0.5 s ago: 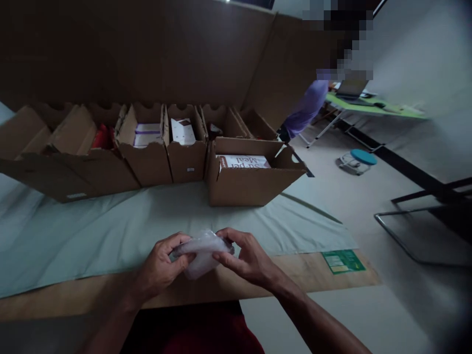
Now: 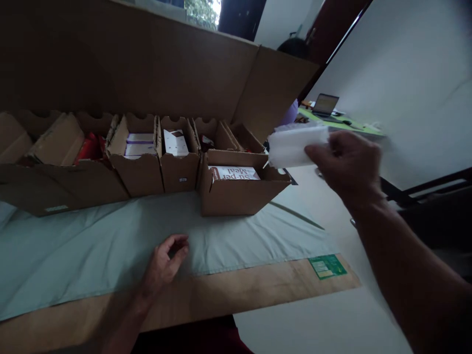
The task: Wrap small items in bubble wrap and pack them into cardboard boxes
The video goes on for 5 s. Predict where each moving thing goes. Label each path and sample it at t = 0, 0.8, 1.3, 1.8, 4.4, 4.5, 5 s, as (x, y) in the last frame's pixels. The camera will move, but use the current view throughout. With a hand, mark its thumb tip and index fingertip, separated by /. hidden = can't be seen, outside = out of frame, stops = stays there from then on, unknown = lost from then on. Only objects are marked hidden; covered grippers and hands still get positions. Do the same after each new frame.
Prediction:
folded bubble wrap pad: (296, 147) (262, 166) (261, 170) (261, 173) (337, 213) hidden hidden
cardboard box with white Super Meal carton: (240, 189) (240, 189) (240, 189) (240, 189) (302, 223) (306, 222) (297, 205)
left hand: (187, 245)/(188, 239) (190, 254)/(196, 253) (191, 253)/(196, 254) (190, 253)/(197, 254) (268, 238)/(257, 205) (264, 210)/(264, 184) (275, 233)/(269, 206)
right hand: (305, 150)/(311, 151) (267, 166)/(271, 163) unknown

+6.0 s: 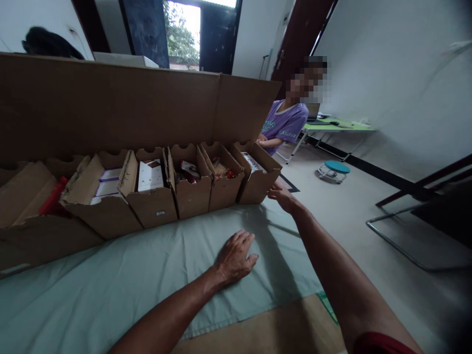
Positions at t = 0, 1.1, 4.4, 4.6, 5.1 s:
cardboard box with red and clear snack packet: (223, 177) (219, 179) (221, 218) stops
clear bubble wrap sheet: hidden hidden (32, 285) (105, 287) (114, 315)
left hand: (256, 256)/(256, 237) (243, 255)/(249, 248) (73, 317)/(72, 325) (133, 305)/(126, 312) (115, 322)/(115, 309)
right hand: (266, 189)/(262, 181) (233, 182)/(231, 184) unknown

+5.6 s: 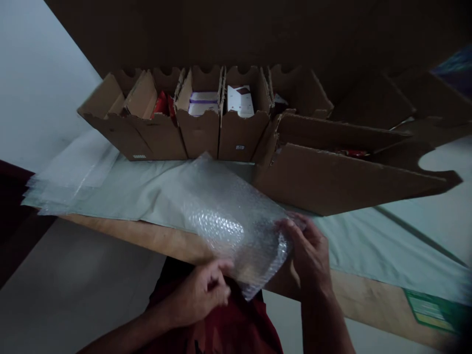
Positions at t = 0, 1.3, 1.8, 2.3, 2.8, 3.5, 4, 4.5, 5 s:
clear bubble wrap sheet: (229, 224) (230, 222) (237, 232) (255, 240) (246, 239) (238, 238) (231, 245) (221, 209) (220, 204)
left hand: (226, 283)/(233, 267) (151, 238)/(153, 215) (193, 257)/(205, 236) (177, 224)/(178, 225) (188, 213)/(185, 212) (201, 181)/(203, 166) (215, 272)/(228, 264) (204, 231)/(206, 234) (208, 243)/(219, 238)
right hand: (287, 218)/(285, 215) (278, 293)/(275, 270) (288, 291)/(280, 290) (349, 284)/(343, 279) (310, 264)/(314, 263) (280, 288)/(277, 282) (266, 295)/(267, 255) (229, 254)/(220, 236) (228, 242)/(220, 235)

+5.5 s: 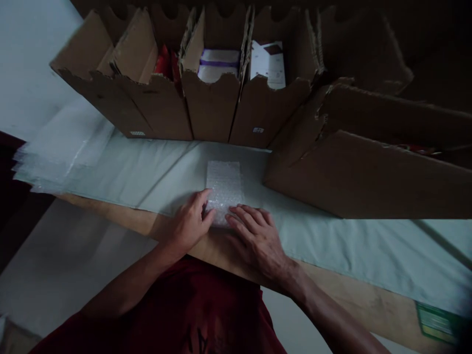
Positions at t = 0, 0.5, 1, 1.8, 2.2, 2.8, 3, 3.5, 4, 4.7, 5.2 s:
cardboard box with red and clear snack packet: (376, 162) (376, 162) (376, 162) (402, 179) (397, 175) (468, 170) (388, 178) (325, 191) (470, 280) (290, 220) (297, 210)
clear bubble wrap sheet: (224, 193) (223, 205) (226, 206) hidden outside (451, 190) (438, 198) (403, 220) (378, 229) (350, 240) (363, 229)
left hand: (209, 208)/(212, 192) (210, 208)/(213, 197) (206, 223)/(206, 208) (437, 201)/outside (381, 211)/(407, 217) (323, 181)/(371, 135) (314, 177)/(302, 137) (259, 199)/(246, 170) (363, 239)/(355, 187) (234, 237)/(219, 206) (232, 227)/(215, 192)
right hand: (232, 228)/(226, 218) (234, 216)/(229, 207) (234, 212)/(227, 205) unknown

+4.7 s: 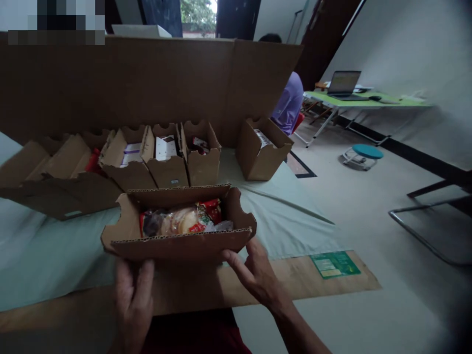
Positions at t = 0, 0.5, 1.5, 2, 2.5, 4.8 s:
cardboard box with red and clear snack packet: (183, 228) (187, 221) (244, 172) (234, 159) (237, 152) hidden
left hand: (154, 258)/(144, 240) (153, 252)/(139, 231) (222, 229)/(227, 214) (225, 230)/(228, 219) (222, 230)/(228, 222) (95, 234)/(95, 219)
right hand: (231, 247)/(230, 233) (224, 238)/(226, 218) (244, 216)/(245, 196) (241, 172)/(241, 153) (238, 158)/(239, 155) unknown

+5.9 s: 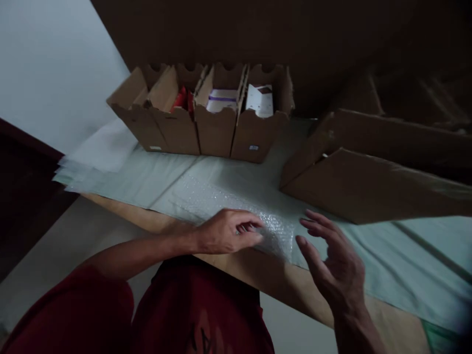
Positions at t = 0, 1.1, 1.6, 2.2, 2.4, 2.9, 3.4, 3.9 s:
clear bubble wrap sheet: (232, 208) (241, 207) (246, 209) (234, 208) (235, 209) (234, 206) (239, 210) (238, 209)
left hand: (256, 230)/(262, 224) (226, 220)/(232, 216) (222, 216)/(225, 207) (191, 186)/(190, 175) (184, 193)/(185, 178) (170, 206)/(173, 190) (228, 205)/(232, 189) (215, 215)/(217, 204)
right hand: (301, 236)/(301, 226) (286, 197)/(283, 191) (277, 237)/(274, 225) (285, 231)/(278, 227) (287, 230)/(281, 232) (289, 233)/(283, 236) (254, 232)/(254, 213) (256, 240)/(253, 229)

